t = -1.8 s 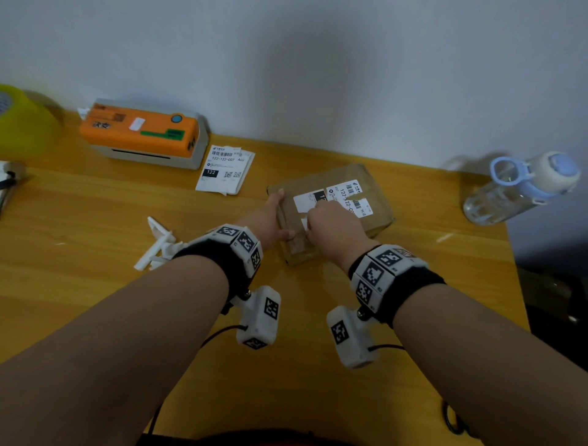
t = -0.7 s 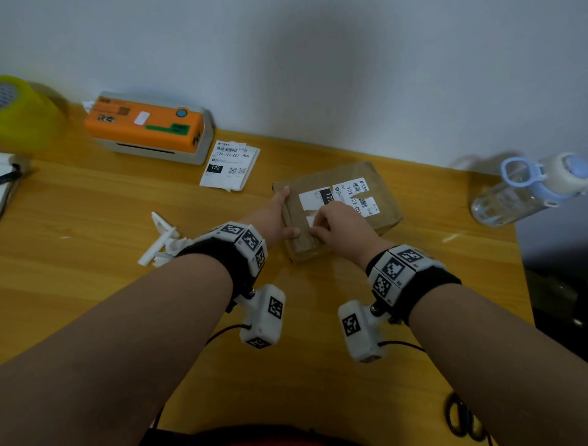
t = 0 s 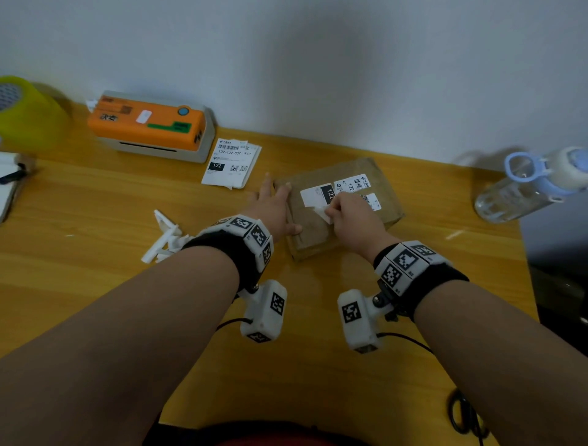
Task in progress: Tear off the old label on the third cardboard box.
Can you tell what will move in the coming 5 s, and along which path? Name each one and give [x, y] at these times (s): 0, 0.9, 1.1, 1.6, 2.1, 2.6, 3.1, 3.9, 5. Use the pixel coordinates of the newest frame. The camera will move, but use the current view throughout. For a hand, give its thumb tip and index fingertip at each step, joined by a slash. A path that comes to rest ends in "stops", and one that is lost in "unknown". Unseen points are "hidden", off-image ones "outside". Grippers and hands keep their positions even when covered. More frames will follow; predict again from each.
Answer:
brown cardboard box: [338, 205] [340, 203] [339, 202] [342, 203] [339, 201] [339, 201] [339, 201] [336, 204] [307, 231]
long torn strip of old label: [345, 207] [351, 202] [352, 202] [403, 190] [375, 192] [209, 224] [176, 244] hidden hidden
left hand: [300, 230]/[288, 183] [304, 228]/[288, 181] [302, 229]/[287, 183] [303, 229]/[289, 182] [318, 194]/[304, 191] [206, 224]/[201, 230] [172, 228]/[162, 237] [245, 213]/[239, 198] [264, 237]/[267, 186]
right hand: [328, 206]/[330, 213] [365, 198]/[362, 207] [368, 199]/[365, 207] [434, 187]/[431, 193] [384, 192]/[383, 197] [214, 244]/[217, 238] [231, 229]/[226, 224] [328, 225]/[352, 197] [288, 221]/[279, 198]

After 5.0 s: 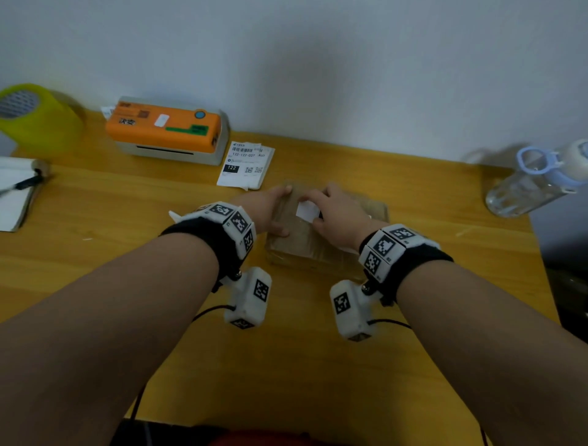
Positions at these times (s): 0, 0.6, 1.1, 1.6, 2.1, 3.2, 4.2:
old label piece with black 122 block: [309, 211] [309, 211] [309, 211] [309, 211] [306, 213] [305, 215] [321, 222]
right hand: [310, 217]/[299, 196] [312, 208]/[303, 187] [303, 199]/[293, 181] [303, 196]/[296, 188] [310, 206]/[303, 197] [301, 207]/[297, 194] [324, 215]/[325, 218]

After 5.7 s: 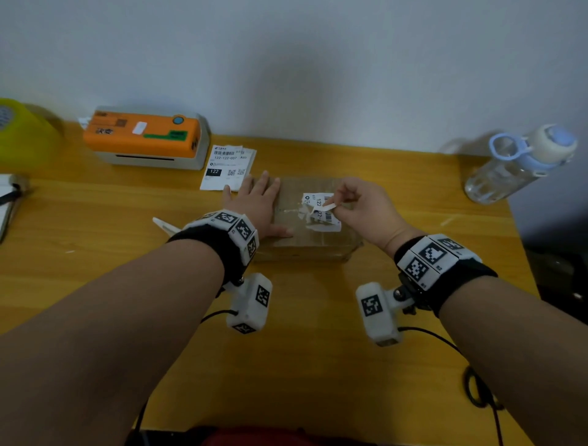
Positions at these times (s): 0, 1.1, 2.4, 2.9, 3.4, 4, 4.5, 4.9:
brown cardboard box: [308, 216] [305, 213] [295, 212] [283, 216] stops
old label piece with black 122 block: [325, 208] [378, 247] hidden hidden hidden hidden hidden hidden
small white label scrap: [323, 227] [323, 227] [323, 227] [323, 227] [323, 227] [323, 227] [307, 230] [306, 226]
left hand: [295, 231]/[278, 174] [294, 227]/[270, 173] [173, 246]/[171, 244] [236, 198]/[238, 186] [287, 239]/[290, 210] [287, 239]/[290, 207] [316, 227]/[310, 223] [303, 225]/[296, 207]
right hand: [333, 207]/[335, 204] [376, 186]/[384, 184] [291, 207]/[284, 201] [316, 217]/[322, 198] [300, 217]/[293, 215] [303, 213]/[302, 208] [325, 226]/[321, 225] [325, 224]/[316, 221]

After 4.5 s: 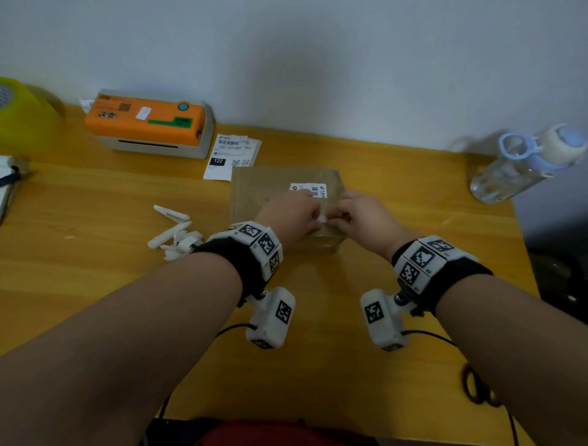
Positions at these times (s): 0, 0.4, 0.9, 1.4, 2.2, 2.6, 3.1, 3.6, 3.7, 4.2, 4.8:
small white label scrap: [322, 219] [316, 217] [315, 218] [309, 218] [304, 218] [304, 218] [298, 210] [301, 210] [302, 207] [318, 161] [206, 195]
left hand: [321, 220]/[315, 216] [308, 218]/[302, 199] [306, 219]/[301, 200] [300, 220]/[300, 200] [300, 222]/[300, 202] [300, 222]/[300, 201] [299, 222]/[294, 198] [299, 221]/[291, 190] [300, 221]/[291, 189] [300, 210]/[292, 175] [218, 198]/[214, 212]
right hand: [330, 219]/[326, 218] [330, 217]/[321, 214] [324, 209]/[322, 208] [322, 214]/[318, 213] [315, 221]/[310, 211] [318, 215]/[319, 214] [312, 203]/[313, 202] [312, 196]/[313, 198] [311, 194]/[312, 197] [322, 166]/[322, 169] [234, 203]/[233, 202]

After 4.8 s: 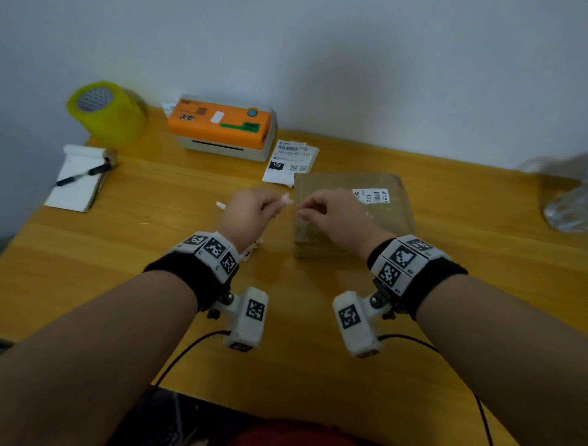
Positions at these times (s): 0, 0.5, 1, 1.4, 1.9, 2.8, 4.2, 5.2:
brown cardboard box: [353, 213] [353, 213] [346, 219] [338, 244] stops
old label piece with barcode: [371, 196] [371, 196] [371, 196] [371, 196] [371, 196] [357, 218] [355, 220] [363, 241]
left hand: [285, 201]/[278, 215] [238, 228]/[234, 231] [240, 224]/[234, 224] [313, 212]/[319, 190] [334, 239]/[343, 201] stops
right hand: [299, 207]/[298, 207] [360, 201]/[357, 207] [360, 208]/[383, 192] [358, 232]/[371, 209] [366, 204]/[362, 202] [366, 201]/[365, 206] [358, 214]/[366, 204] [366, 242]/[370, 245]

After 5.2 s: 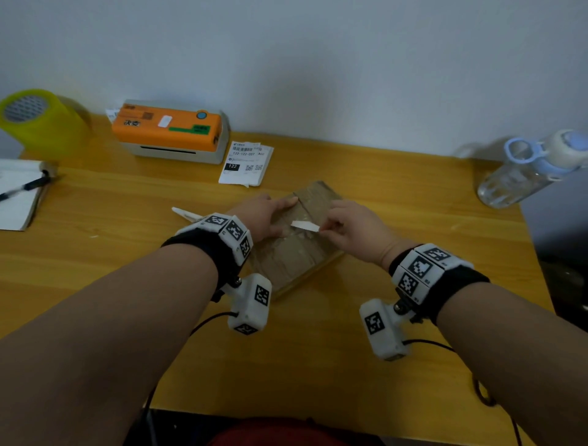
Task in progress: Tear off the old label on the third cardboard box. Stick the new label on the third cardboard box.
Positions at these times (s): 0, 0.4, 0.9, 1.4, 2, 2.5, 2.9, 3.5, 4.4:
old label piece with barcode: [306, 225] [341, 214] [224, 188] [200, 232] hidden hidden hidden hidden hidden
new white shipping label: [244, 164] [244, 164] [244, 164] [244, 164] [244, 164] [239, 155] [270, 142] [281, 130] [367, 188]
left hand: [289, 230]/[296, 194] [296, 229]/[294, 195] [221, 191]/[216, 194] [203, 231]/[194, 235] [229, 177]/[227, 162] [230, 173]/[231, 175] [248, 156]/[250, 154] [246, 96]/[247, 108] [346, 123]/[336, 132]
right hand: [319, 231]/[323, 233] [342, 216]/[357, 214] [248, 192]/[235, 180] [247, 185]/[243, 170] [264, 152]/[266, 153] [253, 157]/[256, 164] [264, 137]/[264, 137] [287, 141]/[284, 137] [354, 133]/[355, 143]

